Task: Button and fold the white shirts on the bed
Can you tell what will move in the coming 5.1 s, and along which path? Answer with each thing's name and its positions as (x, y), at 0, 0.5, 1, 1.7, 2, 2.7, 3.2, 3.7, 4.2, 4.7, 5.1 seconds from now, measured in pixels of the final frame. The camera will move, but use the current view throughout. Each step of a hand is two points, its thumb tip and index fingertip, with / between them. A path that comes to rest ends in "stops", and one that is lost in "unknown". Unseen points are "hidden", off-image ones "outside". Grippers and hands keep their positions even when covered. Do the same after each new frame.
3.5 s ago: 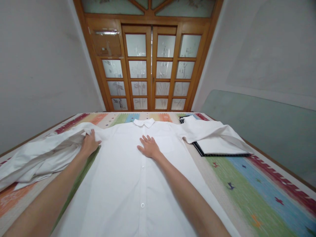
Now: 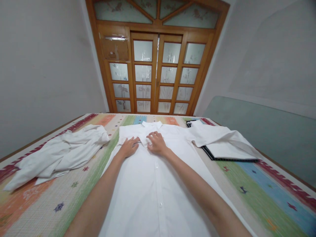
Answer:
left hand: (138, 145)/(141, 140) (137, 144)/(139, 142) (134, 142)/(129, 137) (130, 140)/(126, 137) (120, 138)/(118, 134) (119, 137)/(121, 133) (133, 133)/(129, 130) (132, 132)/(127, 129) (148, 141)/(144, 135) (147, 141)/(144, 135) (145, 138)/(138, 133)
right hand: (149, 144)/(148, 138) (150, 140)/(149, 141) (182, 128)/(181, 126) (183, 136)/(182, 133) (178, 133)/(179, 129) (169, 138)/(170, 135) (168, 138)/(170, 134) (168, 138)/(171, 134) (169, 138)/(172, 134) (165, 142)/(163, 140) (166, 139)/(166, 142)

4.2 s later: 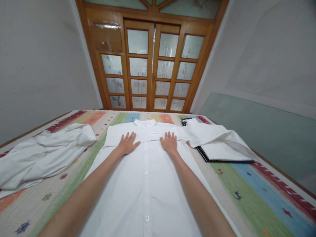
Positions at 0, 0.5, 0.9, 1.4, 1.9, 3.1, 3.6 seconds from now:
left hand: (139, 142)/(136, 135) (138, 142)/(135, 135) (136, 138)/(129, 133) (127, 143)/(127, 137) (110, 147)/(111, 145) (101, 139)/(105, 135) (123, 138)/(113, 135)
right hand: (162, 138)/(166, 133) (158, 142)/(155, 140) (159, 139)/(159, 142) (161, 139)/(160, 143) (160, 139)/(160, 142) (162, 138)/(166, 132) (165, 138)/(168, 134)

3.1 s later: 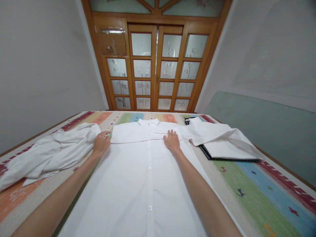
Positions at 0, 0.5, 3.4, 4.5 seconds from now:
left hand: (108, 137)/(111, 133) (128, 136)/(119, 133) (133, 140)/(133, 137) (135, 140)/(130, 129)
right hand: (165, 136)/(169, 131) (167, 137)/(171, 132) (181, 114)/(178, 116) (141, 136)/(139, 133)

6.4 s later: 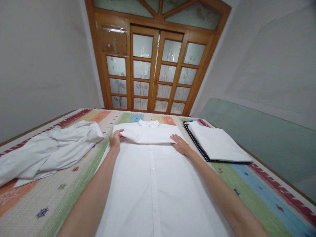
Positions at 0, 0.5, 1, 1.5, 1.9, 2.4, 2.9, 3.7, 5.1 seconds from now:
left hand: (121, 134)/(123, 131) (124, 128)/(122, 129) (123, 133)/(121, 133) (122, 133)/(115, 128) (119, 137)/(117, 129) (121, 136)/(115, 128) (118, 137)/(119, 132) (120, 136)/(124, 133) (129, 136)/(128, 137)
right hand: (172, 144)/(170, 137) (173, 141)/(171, 134) (173, 136)/(169, 136) (171, 130)/(167, 128) (171, 128)/(170, 129) (176, 127)/(177, 126) (179, 129)/(179, 127) (170, 131)/(174, 127) (171, 130)/(176, 128)

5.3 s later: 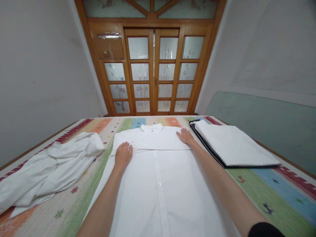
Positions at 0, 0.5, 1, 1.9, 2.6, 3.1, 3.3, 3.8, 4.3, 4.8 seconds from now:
white button-up shirt: (159, 184) (159, 186) (159, 188) (160, 189) (160, 189) (160, 189) (160, 189) (160, 192) (161, 195) (161, 195)
left hand: (130, 146)/(130, 146) (130, 146)/(130, 146) (135, 149)/(136, 145) (130, 151)/(134, 147) (131, 151)/(134, 147) (133, 150)/(131, 145) (133, 150)/(131, 146) (133, 161)/(130, 151) (125, 180)/(122, 165) outside/(163, 211)
right hand: (177, 132)/(182, 130) (181, 141)/(183, 135) (167, 158)/(170, 148) (173, 145)/(176, 139) (178, 145)/(185, 140) (176, 146)/(184, 140) (174, 150)/(178, 142) (180, 154)/(186, 144) (193, 173)/(194, 159) unknown

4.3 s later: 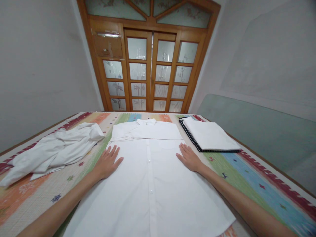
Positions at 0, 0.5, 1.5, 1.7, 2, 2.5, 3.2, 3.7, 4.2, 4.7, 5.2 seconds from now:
left hand: (121, 159)/(119, 149) (144, 198)/(150, 174) (143, 178)/(147, 162) (143, 164)/(145, 152) (136, 160)/(139, 149) (123, 156)/(123, 146) (120, 152)/(114, 145) (119, 151)/(114, 145) (119, 150)/(115, 147) (119, 148)/(114, 146) (111, 161)/(108, 152)

